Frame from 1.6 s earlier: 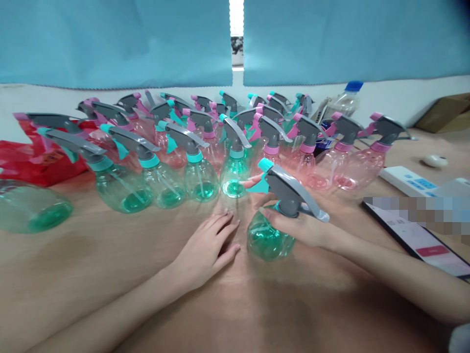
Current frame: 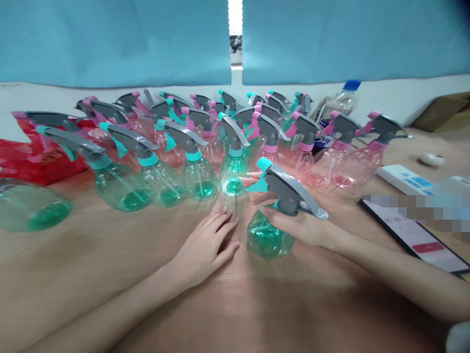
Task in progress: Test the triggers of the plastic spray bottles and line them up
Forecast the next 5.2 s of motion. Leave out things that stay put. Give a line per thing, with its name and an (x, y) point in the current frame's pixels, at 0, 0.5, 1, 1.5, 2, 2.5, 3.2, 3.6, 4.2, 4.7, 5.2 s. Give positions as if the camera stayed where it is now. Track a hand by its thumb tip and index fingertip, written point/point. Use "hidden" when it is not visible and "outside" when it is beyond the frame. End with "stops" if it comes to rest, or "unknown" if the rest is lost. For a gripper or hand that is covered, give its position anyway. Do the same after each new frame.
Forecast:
right hand: (264, 211)/(247, 183) (262, 210)/(246, 176) (262, 211)/(249, 196) (265, 211)/(251, 202) (270, 211)/(251, 198) (271, 208)/(265, 205) (264, 212)/(243, 182) (263, 212)/(240, 177) (262, 211)/(240, 177) (261, 211)/(241, 176) (259, 216)/(245, 184)

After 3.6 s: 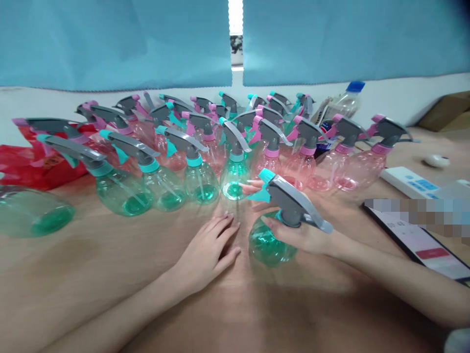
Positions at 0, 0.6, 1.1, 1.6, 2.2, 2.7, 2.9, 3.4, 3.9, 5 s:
right hand: (265, 220)/(242, 186) (264, 219)/(242, 185) (263, 219)/(243, 184) (261, 223)/(247, 191) (271, 225)/(247, 200) (270, 221)/(260, 209) (272, 223)/(259, 211) (268, 222)/(243, 193) (267, 220)/(249, 206) (264, 219)/(247, 190)

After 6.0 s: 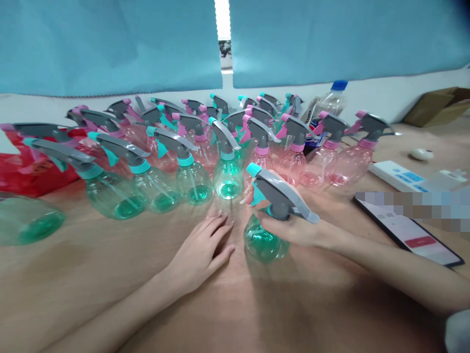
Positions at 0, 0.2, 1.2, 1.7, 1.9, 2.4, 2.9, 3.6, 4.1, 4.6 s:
green spray bottle with grey trigger head: (271, 222) (271, 221) (266, 223) (187, 260) (141, 272) (45, 271) (54, 228) (64, 213) (59, 205) (59, 205)
green spray bottle with grey trigger head: (105, 185) (105, 185) (105, 185) (105, 185) (105, 185) (105, 185) (105, 185) (105, 185) (105, 185) (110, 198)
left hand: (232, 245)/(234, 224) (233, 245)/(234, 224) (233, 256)/(238, 234) (198, 301)/(180, 245) (158, 302)/(121, 254) (68, 299)/(8, 264) (18, 326)/outside (32, 323)/(14, 284) (67, 285)/(68, 253) (86, 267)/(86, 239)
right hand: (258, 214)/(251, 203) (259, 214)/(240, 194) (253, 215)/(239, 185) (147, 265)/(133, 228) (34, 327)/(50, 265) outside outside/(20, 219) (18, 229)/(38, 198) (93, 220)/(104, 203) (85, 215)/(112, 188)

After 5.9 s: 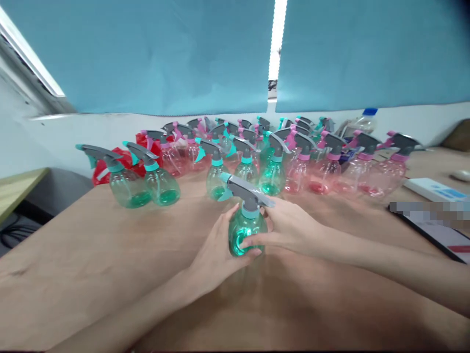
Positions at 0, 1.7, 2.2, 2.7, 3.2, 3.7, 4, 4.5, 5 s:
green spray bottle with grey trigger head: (248, 223) (332, 196) (332, 196) (332, 195) stops
right hand: (241, 245)/(243, 209) (325, 189)/(311, 176) unknown

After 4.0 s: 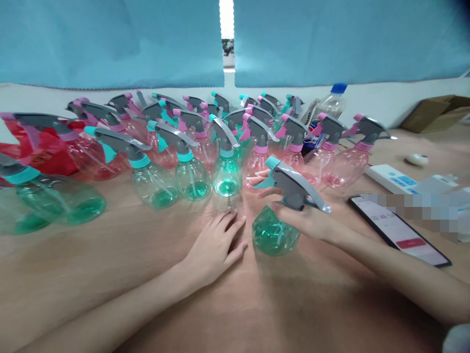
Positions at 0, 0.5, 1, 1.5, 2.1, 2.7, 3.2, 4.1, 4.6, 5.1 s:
right hand: (272, 209)/(258, 179) (274, 207)/(263, 189) (274, 207)/(268, 186) (274, 204)/(271, 195) (272, 207)/(258, 180) (271, 206)/(252, 177) (270, 204)/(253, 177) (272, 207)/(259, 187) (274, 207)/(265, 190) (274, 205)/(266, 196)

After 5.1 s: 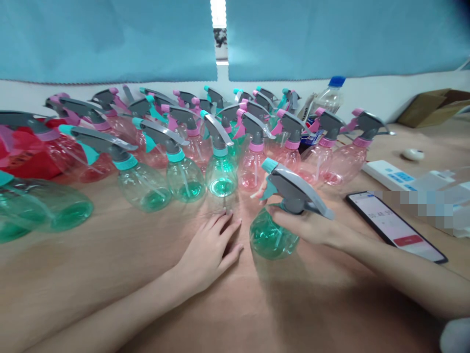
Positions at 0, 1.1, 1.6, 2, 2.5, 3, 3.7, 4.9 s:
right hand: (270, 207)/(261, 199) (268, 208)/(249, 185) (271, 212)/(250, 183) (272, 211)/(255, 193) (273, 212)/(255, 192) (271, 210)/(269, 203) (270, 211)/(250, 188) (269, 208)/(260, 210)

